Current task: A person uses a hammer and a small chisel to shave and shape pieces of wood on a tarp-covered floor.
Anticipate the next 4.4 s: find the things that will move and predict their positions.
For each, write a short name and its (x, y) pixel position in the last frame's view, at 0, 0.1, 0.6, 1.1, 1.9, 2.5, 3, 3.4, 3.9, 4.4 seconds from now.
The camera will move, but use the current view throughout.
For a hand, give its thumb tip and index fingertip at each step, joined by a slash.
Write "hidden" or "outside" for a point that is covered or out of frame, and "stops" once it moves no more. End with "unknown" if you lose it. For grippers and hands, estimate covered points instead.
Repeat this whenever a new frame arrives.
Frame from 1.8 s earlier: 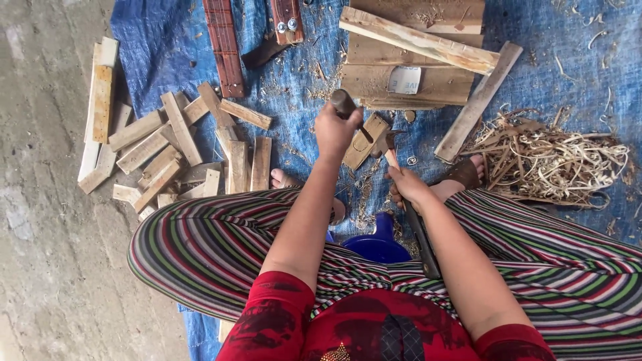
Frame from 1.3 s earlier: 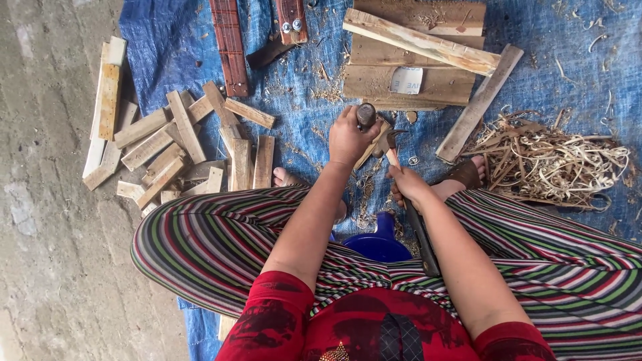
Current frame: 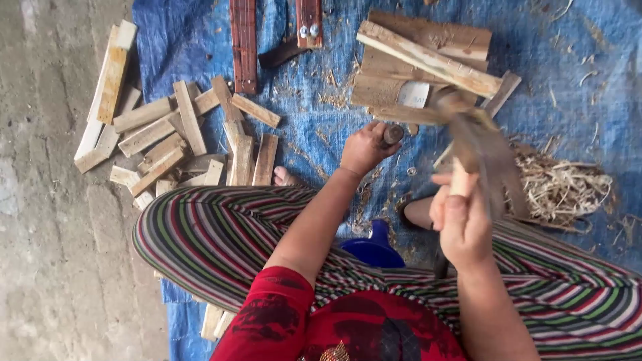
claw hammer with wooden handle and black grip: (461, 183) (457, 180) (415, 154) (406, 162) (405, 161) (406, 162) (442, 151) (412, 170) (419, 169) (401, 157)
small chisel with dark round handle: (390, 136) (391, 136) (362, 122) (356, 118) (365, 126) (367, 130) (376, 136) (382, 138) (386, 138) (370, 130)
left hand: (399, 146)/(384, 133) (400, 148)/(387, 133) (377, 132)/(362, 125) (373, 126)/(355, 123) (385, 135)/(362, 126) (388, 137)/(363, 130) (393, 141)/(367, 136) (395, 140)/(372, 138) (395, 148)/(381, 133) (378, 144)/(380, 124)
right hand: (462, 193)/(435, 180) (447, 189)/(430, 179) (416, 158)/(402, 171) (405, 164)/(397, 175) (403, 164)/(396, 175) (402, 163)/(397, 175) (440, 161)/(419, 155) (412, 177)/(401, 180) (417, 176)/(405, 177) (400, 158)/(390, 170)

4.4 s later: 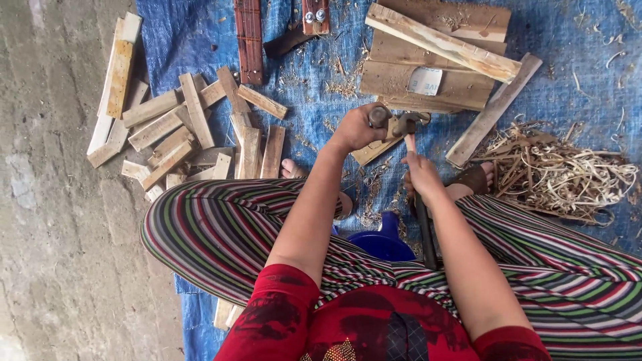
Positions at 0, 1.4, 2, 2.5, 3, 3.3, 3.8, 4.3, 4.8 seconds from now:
claw hammer with wooden handle and black grip: (411, 147) (409, 147) (409, 147) (479, 143) (437, 152) (417, 149) (415, 156) stops
small chisel with dark round handle: (378, 119) (383, 119) (387, 123) (395, 126) (385, 119) (368, 109) (370, 112) (369, 116) (367, 117)
left hand: (387, 134)/(389, 113) (397, 132)/(384, 110) (400, 135)/(386, 115) (402, 138)/(391, 122) (395, 136)/(382, 118) (383, 120)/(367, 113) (382, 124)/(370, 101) (381, 126)/(364, 112) (380, 124)/(359, 114)
right hand: (410, 148)/(400, 161) (409, 151)/(401, 161) (408, 152)/(401, 162) (477, 152)/(450, 140) (437, 160)/(418, 164) (415, 152)/(403, 162) (412, 158)/(404, 167) stops

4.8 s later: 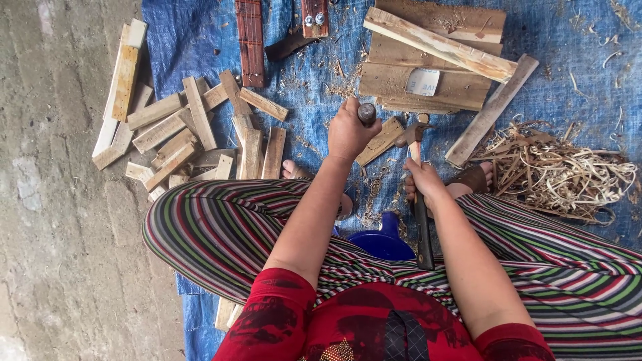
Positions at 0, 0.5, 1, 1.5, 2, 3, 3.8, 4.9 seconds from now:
claw hammer with wooden handle and black grip: (415, 156) (416, 156) (417, 152) (419, 151) (419, 151) (438, 188) (397, 171) (412, 192)
small chisel with dark round handle: (367, 116) (366, 119) (361, 127) (359, 126) (361, 126) (378, 129) (367, 125) (364, 141)
left hand: (379, 123)/(359, 114) (380, 125)/(357, 119) (377, 131)/(353, 124) (375, 129)/(351, 123) (377, 129)/(352, 123) (392, 137)/(372, 126) (378, 129)/(370, 119) (378, 147)/(369, 142)
right hand: (407, 157)/(405, 167) (408, 159)/(405, 167) (408, 155)/(407, 161) (409, 153)/(409, 159) (409, 153)/(409, 159) (425, 199)/(414, 174) (396, 186)/(393, 183) (403, 212)/(397, 202)

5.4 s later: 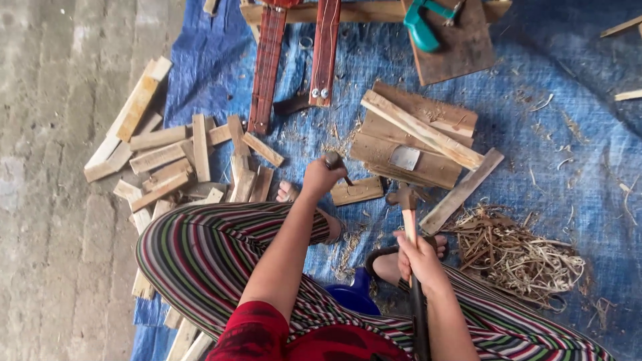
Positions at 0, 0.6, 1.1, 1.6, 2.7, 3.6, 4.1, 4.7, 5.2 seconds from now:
claw hammer with wooden handle and black grip: (410, 227) (387, 208) (389, 210) (391, 208) (431, 214) (394, 203) stops
small chisel with dark round handle: (337, 166) (350, 148) (355, 153) (356, 156) (371, 164) (333, 153) (347, 154) stops
small wood block with carved circles: (357, 191) (369, 174) (369, 174) (369, 174) (369, 174) (365, 179) (374, 176) stops
left hand: (345, 173)/(336, 166) (360, 158)/(351, 147) (363, 165)/(357, 149) (364, 167)/(359, 150) (378, 174)/(371, 157) (341, 158)/(333, 151) (355, 161)/(348, 152) stops
right hand: (399, 238)/(392, 234) (377, 213)/(373, 215) (379, 215)/(375, 218) (380, 214)/(379, 217) (425, 218)/(406, 202) (388, 205)/(382, 211) stops

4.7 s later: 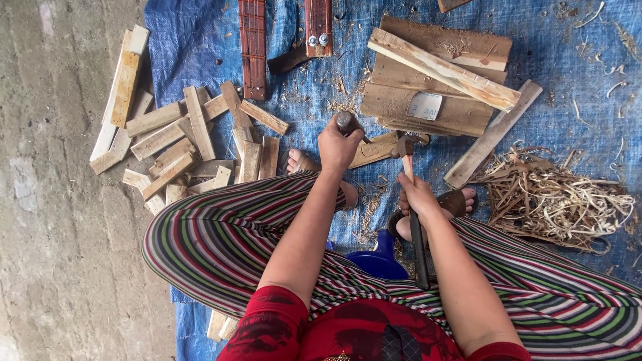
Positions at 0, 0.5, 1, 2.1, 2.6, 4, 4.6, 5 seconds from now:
claw hammer with wooden handle and black grip: (408, 170) (408, 170) (409, 165) (402, 177) (413, 165) (406, 164) (460, 228) (433, 193)
small chisel with dark round handle: (349, 125) (350, 125) (363, 130) (372, 141) (388, 144) (373, 133) (383, 136) (384, 134)
left hand: (361, 132)/(351, 122) (361, 132)/(351, 123) (375, 140)/(364, 125) (387, 146)/(374, 129) (396, 153)/(389, 137) (383, 145)/(374, 129) (389, 149)/(381, 129) (391, 148)/(382, 131)
right hand: (400, 173)/(396, 180) (400, 173)/(396, 180) (400, 170)/(397, 181) (405, 185)/(391, 184) (411, 168)/(398, 177) (404, 167)/(393, 177) (453, 237)/(426, 199) (427, 203)/(403, 206)

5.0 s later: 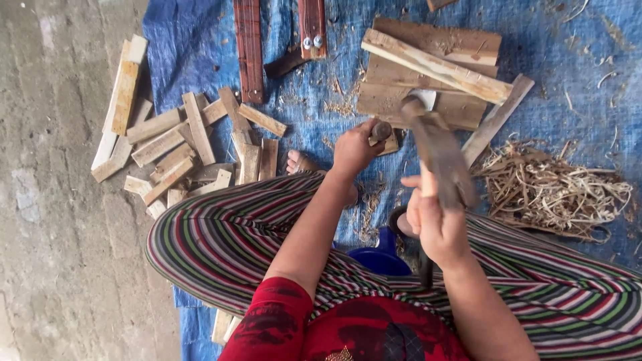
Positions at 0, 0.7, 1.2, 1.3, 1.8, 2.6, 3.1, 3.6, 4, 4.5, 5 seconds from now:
claw hammer with wooden handle and black grip: (429, 185) (409, 159) (401, 164) (401, 163) (401, 163) (400, 163) (399, 163) (400, 164) (408, 159) (399, 172) (398, 178)
small chisel with dark round handle: (379, 133) (375, 134) (341, 124) (344, 122) (361, 130) (367, 134) (369, 134) (368, 135) (370, 136) (373, 138) (376, 137)
small wood block with carved circles: (387, 144) (387, 144) (368, 145) (380, 144) (380, 144) (380, 144) (380, 144) (380, 144) (380, 144) hidden hidden
left hand: (387, 147)/(377, 131) (381, 144)/(374, 129) (349, 134)/(342, 128) (354, 133)/(346, 126) (372, 141)/(361, 131) (375, 146)/(372, 127) (373, 147)/(374, 127) (374, 148)/(374, 127) (376, 149)/(376, 129) (381, 149)/(378, 131) (383, 151)/(379, 128)
right hand: (423, 194)/(401, 200) (409, 164)/(395, 178) (402, 166)/(390, 178) (402, 166)/(390, 179) (401, 166)/(389, 178) (401, 165)/(390, 178) (399, 165)/(390, 178) (400, 166)/(390, 179) (408, 164)/(397, 175) (401, 182)/(390, 180) (397, 185)/(395, 184)

